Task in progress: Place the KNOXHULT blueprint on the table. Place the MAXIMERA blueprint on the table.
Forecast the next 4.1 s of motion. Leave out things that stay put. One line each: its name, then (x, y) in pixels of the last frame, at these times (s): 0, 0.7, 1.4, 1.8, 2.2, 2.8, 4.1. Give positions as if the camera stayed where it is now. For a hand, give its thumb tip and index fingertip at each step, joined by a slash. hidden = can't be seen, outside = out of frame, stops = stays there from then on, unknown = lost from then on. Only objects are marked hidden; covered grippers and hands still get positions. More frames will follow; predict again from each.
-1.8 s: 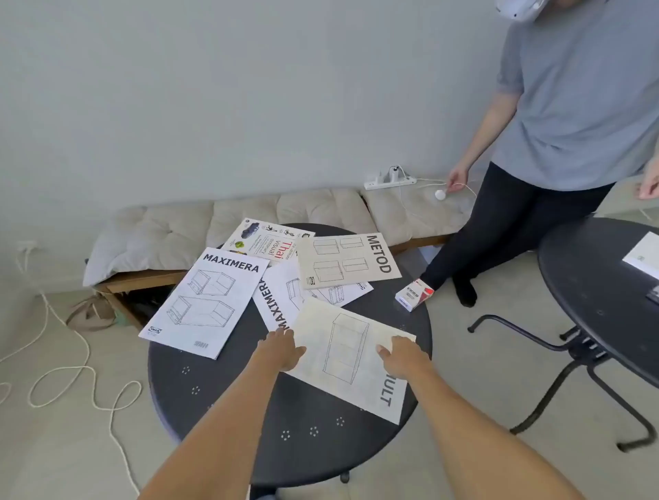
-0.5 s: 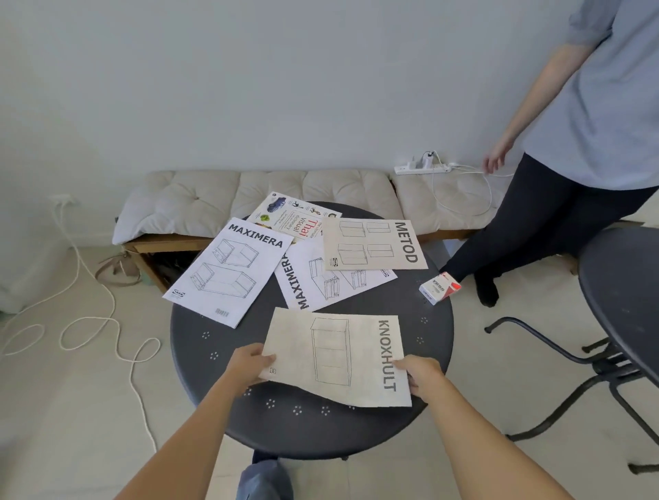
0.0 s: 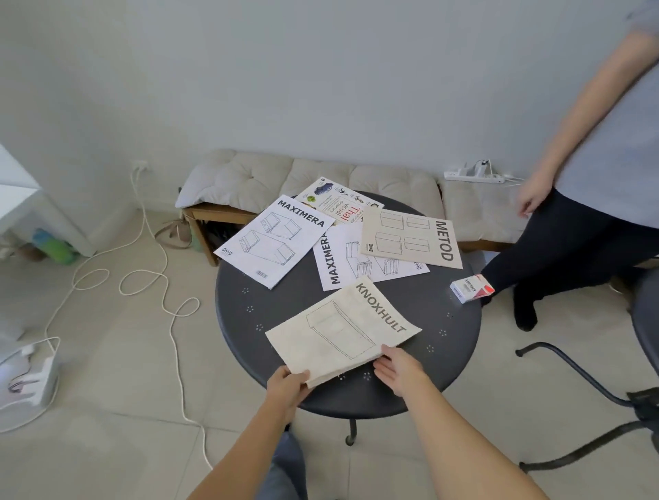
KNOXHULT blueprint booklet: (343, 332) (349, 343) (335, 353) (336, 359) stops
white MAXIMERA blueprint booklet (high drawers): (275, 239) (275, 239) (275, 239) (275, 239) (275, 239) (276, 242) (310, 281)
left hand: (308, 377)/(303, 373) (304, 346)/(305, 343) (293, 350)/(289, 352) (271, 294)/(265, 297) (239, 229)/(230, 233) (246, 226)/(238, 236) (268, 268)/(271, 270)
right hand: (377, 349)/(379, 352) (392, 349)/(377, 335) (384, 354)/(383, 353) (374, 315)/(376, 320) (322, 262)/(322, 262) (298, 252)/(301, 261) (343, 289)/(342, 276)

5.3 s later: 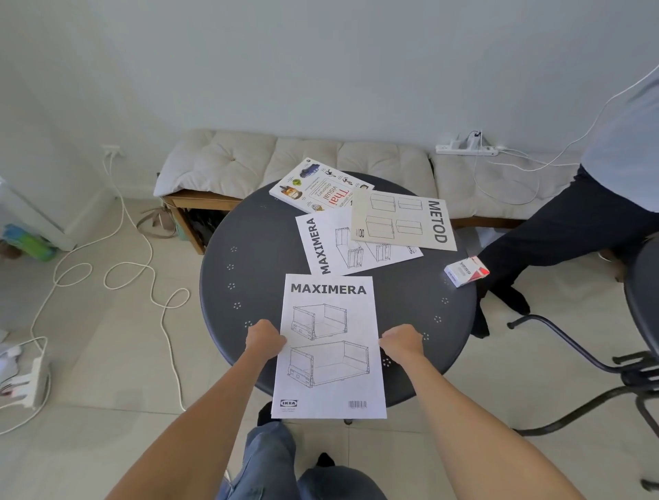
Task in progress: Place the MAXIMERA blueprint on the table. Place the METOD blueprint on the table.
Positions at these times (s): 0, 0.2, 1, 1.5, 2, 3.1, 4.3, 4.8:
METOD blueprint booklet: (402, 220) (402, 220) (401, 222) (403, 230) (391, 229) (334, 331) (332, 370) (332, 370)
left hand: (279, 339)/(277, 343) (283, 306)/(279, 313) (355, 192)/(349, 187) (370, 187)/(370, 186) (350, 198)/(351, 199) (290, 326)/(288, 325) (295, 238)/(290, 245) (308, 233)/(298, 234)
right hand: (391, 345)/(393, 349) (390, 325)/(391, 325) (398, 241)/(397, 248) (392, 232)/(393, 239) (398, 247)/(401, 240) (378, 340)/(368, 331) (391, 269)/(396, 277) (397, 247)/(413, 244)

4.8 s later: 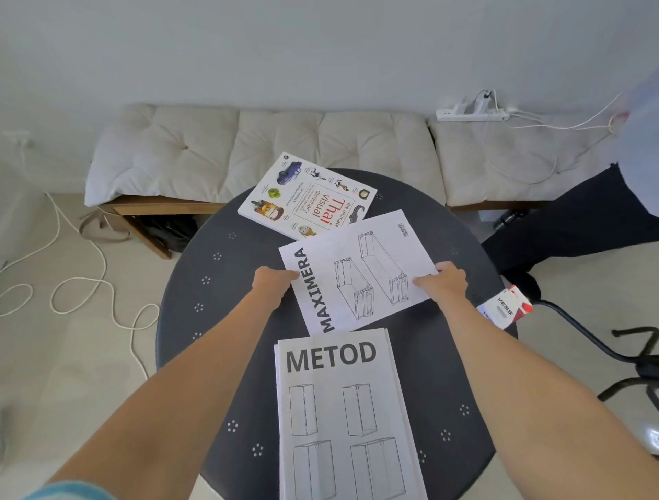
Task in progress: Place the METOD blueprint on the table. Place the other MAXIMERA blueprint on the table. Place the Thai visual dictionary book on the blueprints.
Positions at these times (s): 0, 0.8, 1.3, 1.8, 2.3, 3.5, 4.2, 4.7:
white MAXIMERA blueprint booklet (medium drawers): (360, 271) (350, 254) (332, 343) (348, 396) (347, 411) (350, 417) stops
Thai visual dictionary book: (308, 199) (308, 199) (308, 199) (308, 199) (308, 199) (308, 199) (312, 208) (319, 223)
left hand: (298, 272)/(285, 278) (285, 243)/(289, 236) (242, 306)/(263, 324) (297, 421)/(301, 411) (289, 414)/(288, 417) (245, 244)/(231, 236) (253, 197)/(249, 207) (268, 245)/(268, 248)
right hand: (415, 281)/(434, 272) (415, 276)/(413, 272) (409, 361)/(405, 343) (420, 447)/(421, 422) (429, 485)/(433, 483) (365, 278)/(367, 285) (349, 234)/(350, 240) (366, 263)/(366, 262)

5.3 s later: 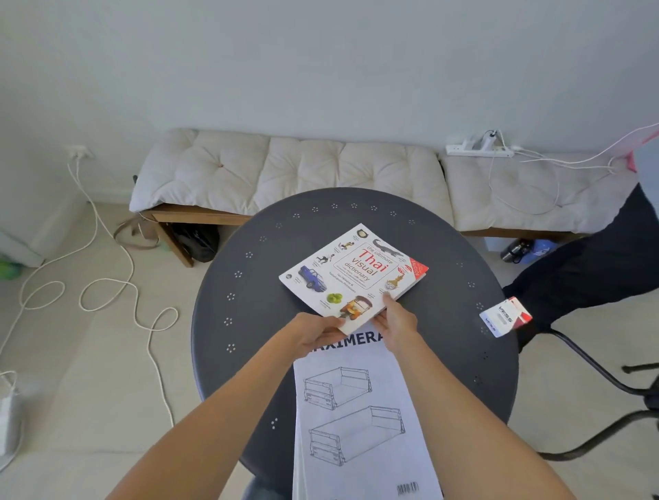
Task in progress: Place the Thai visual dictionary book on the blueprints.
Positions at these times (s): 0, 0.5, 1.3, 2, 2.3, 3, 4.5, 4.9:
white MAXIMERA blueprint booklet (medium drawers): (356, 407) (356, 407) (356, 407) (340, 325) (338, 315) (349, 233) (350, 263) (346, 212)
Thai visual dictionary book: (353, 276) (363, 324) (364, 421) (359, 422) (360, 411) (359, 324) (346, 326) (342, 292)
left hand: (345, 323)/(343, 321) (296, 325)/(303, 330) (322, 422)/(309, 433) (326, 421)/(307, 422) (322, 406)/(310, 404) (310, 333)/(299, 314) (294, 333)/(288, 300) (291, 299)/(289, 289)
right hand: (380, 295)/(376, 300) (399, 344)/(395, 332) (407, 419)/(409, 421) (386, 420)/(398, 425) (386, 408)/(392, 405) (390, 345)/(395, 324) (379, 346)/(388, 324) (378, 312)/(383, 303)

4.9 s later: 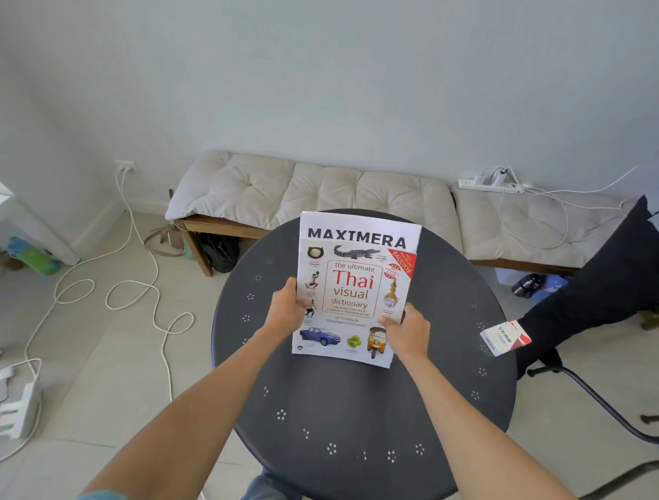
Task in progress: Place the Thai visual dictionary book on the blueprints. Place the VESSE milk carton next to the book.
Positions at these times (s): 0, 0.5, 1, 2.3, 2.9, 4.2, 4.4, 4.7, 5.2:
white MAXIMERA blueprint booklet (medium drawers): (359, 229) (331, 232) (322, 214) stops
Thai visual dictionary book: (351, 298) (329, 287) (318, 259) stops
small red and white VESSE carton: (506, 337) (506, 337) (506, 337) (506, 337) (507, 336) (376, 261) (371, 248) (370, 237) (370, 231)
left hand: (305, 300)/(303, 291) (299, 283)/(294, 283) (289, 254)/(287, 255) (314, 262)/(302, 256) (393, 325)/(383, 297) (327, 335)/(322, 308) stops
right hand: (382, 318)/(387, 312) (356, 292)/(361, 293) (342, 264)/(349, 267) (379, 287)/(396, 289) (487, 330)/(517, 348) (364, 272)/(387, 266) (359, 259)/(382, 254) (357, 247)/(381, 241) (357, 240)/(384, 234)

